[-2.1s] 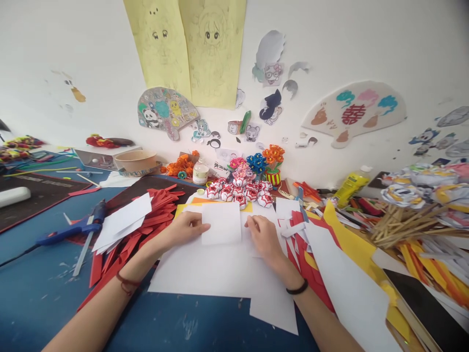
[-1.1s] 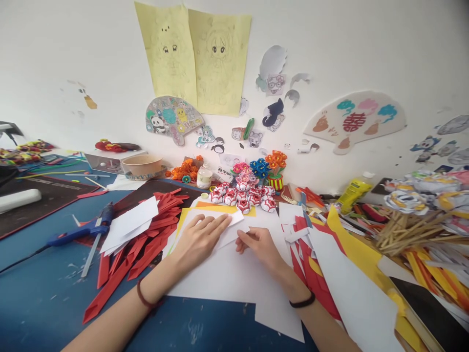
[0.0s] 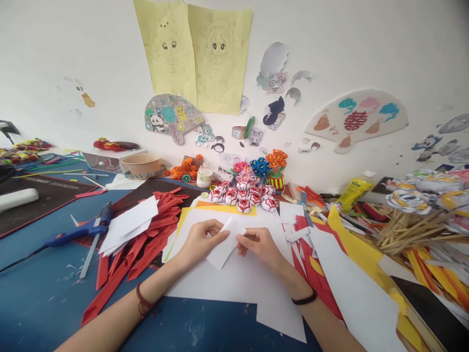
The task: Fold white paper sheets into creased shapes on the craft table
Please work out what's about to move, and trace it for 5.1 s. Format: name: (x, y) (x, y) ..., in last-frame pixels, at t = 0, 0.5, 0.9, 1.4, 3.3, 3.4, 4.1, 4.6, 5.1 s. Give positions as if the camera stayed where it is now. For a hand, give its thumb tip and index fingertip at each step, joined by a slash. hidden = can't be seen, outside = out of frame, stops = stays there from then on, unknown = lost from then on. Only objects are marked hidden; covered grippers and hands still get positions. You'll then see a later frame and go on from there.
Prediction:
small white paper square: (225, 242) (223, 242) (224, 242) (224, 241) (266, 240) (266, 238) (201, 212) (134, 217) (134, 217)
large white paper sheet: (227, 272) (227, 272) (227, 272) (227, 272) (227, 272) (227, 272) (227, 272) (227, 272) (233, 262)
left hand: (229, 231)/(226, 235) (227, 230)/(226, 234) (228, 230)/(226, 234) (228, 223)/(231, 232) (121, 209)/(114, 194) (124, 210)/(112, 194) (182, 224)/(182, 218) (127, 222)/(112, 204) (194, 231)/(191, 228)
right hand: (237, 234)/(238, 247) (237, 236)/(235, 247) (237, 236)/(235, 247) (239, 235)/(237, 244) (268, 237)/(269, 231) (269, 232)/(269, 231) (265, 224)/(256, 230) (261, 227)/(256, 233) (265, 232)/(260, 229)

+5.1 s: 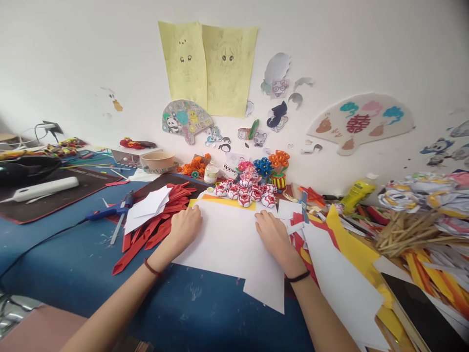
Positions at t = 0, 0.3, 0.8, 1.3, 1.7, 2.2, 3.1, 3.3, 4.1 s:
large white paper sheet: (228, 240) (226, 239) (227, 235) (212, 222) (209, 225) (210, 224) (210, 227) (210, 227) (206, 228)
left hand: (199, 216)/(197, 214) (197, 215)/(195, 205) (202, 215)/(200, 221) (210, 251)/(224, 242) (214, 253)/(227, 244) (209, 243)/(224, 226) (210, 248)/(225, 232) unknown
right hand: (260, 222)/(257, 220) (263, 224)/(256, 220) (262, 222)/(257, 219) (259, 219)/(252, 204) (240, 241)/(228, 226) (244, 243)/(229, 227) (245, 245)/(230, 231) (240, 245)/(230, 230) (235, 248)/(229, 234)

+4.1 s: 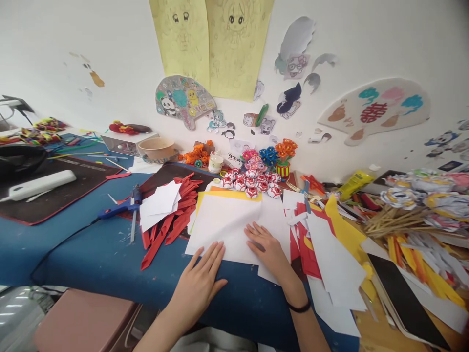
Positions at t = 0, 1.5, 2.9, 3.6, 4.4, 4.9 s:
left hand: (225, 278)/(230, 250) (210, 267)/(206, 242) (194, 264)/(189, 240) (218, 269)/(221, 246) (189, 264)/(190, 245) (221, 273)/(229, 253)

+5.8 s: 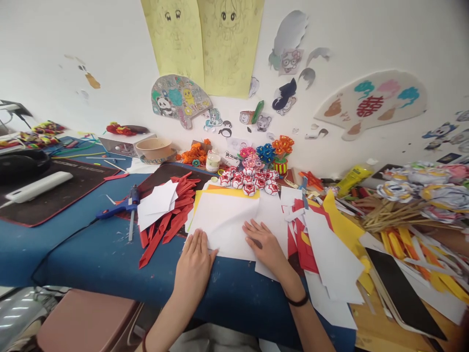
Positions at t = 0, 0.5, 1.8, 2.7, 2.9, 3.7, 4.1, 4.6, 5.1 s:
left hand: (217, 250)/(207, 233) (220, 240)/(217, 224) (215, 247)/(209, 227) (237, 249)/(233, 229) (236, 243)/(222, 226) (243, 229)/(248, 214) (243, 224)/(253, 215) (248, 212)/(257, 203) (246, 212)/(257, 204)

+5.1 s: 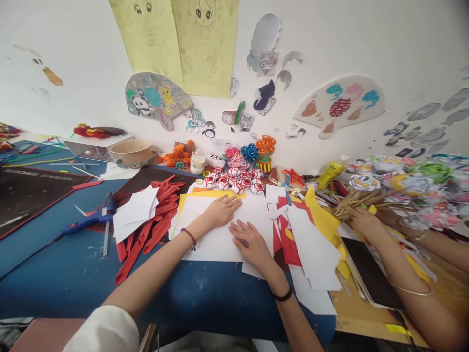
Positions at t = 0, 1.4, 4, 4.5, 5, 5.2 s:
left hand: (232, 213)/(243, 204) (152, 261)/(161, 263) (215, 238)/(221, 220) (215, 237)/(221, 220) (215, 237)/(220, 220) (215, 234)/(214, 219)

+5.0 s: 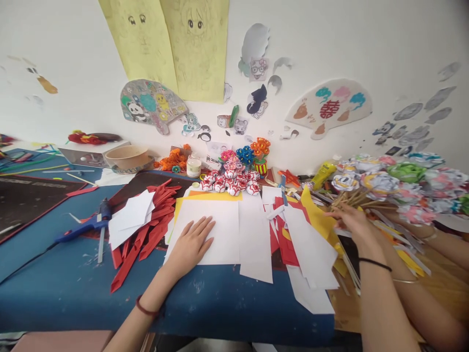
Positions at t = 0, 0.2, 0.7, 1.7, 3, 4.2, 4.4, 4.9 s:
large white paper sheet: (207, 231) (207, 231) (220, 233) (225, 237) (218, 240) (223, 234) (219, 227) (218, 229)
left hand: (212, 240)/(217, 222) (212, 237)/(211, 222) (214, 227)/(207, 233) unknown

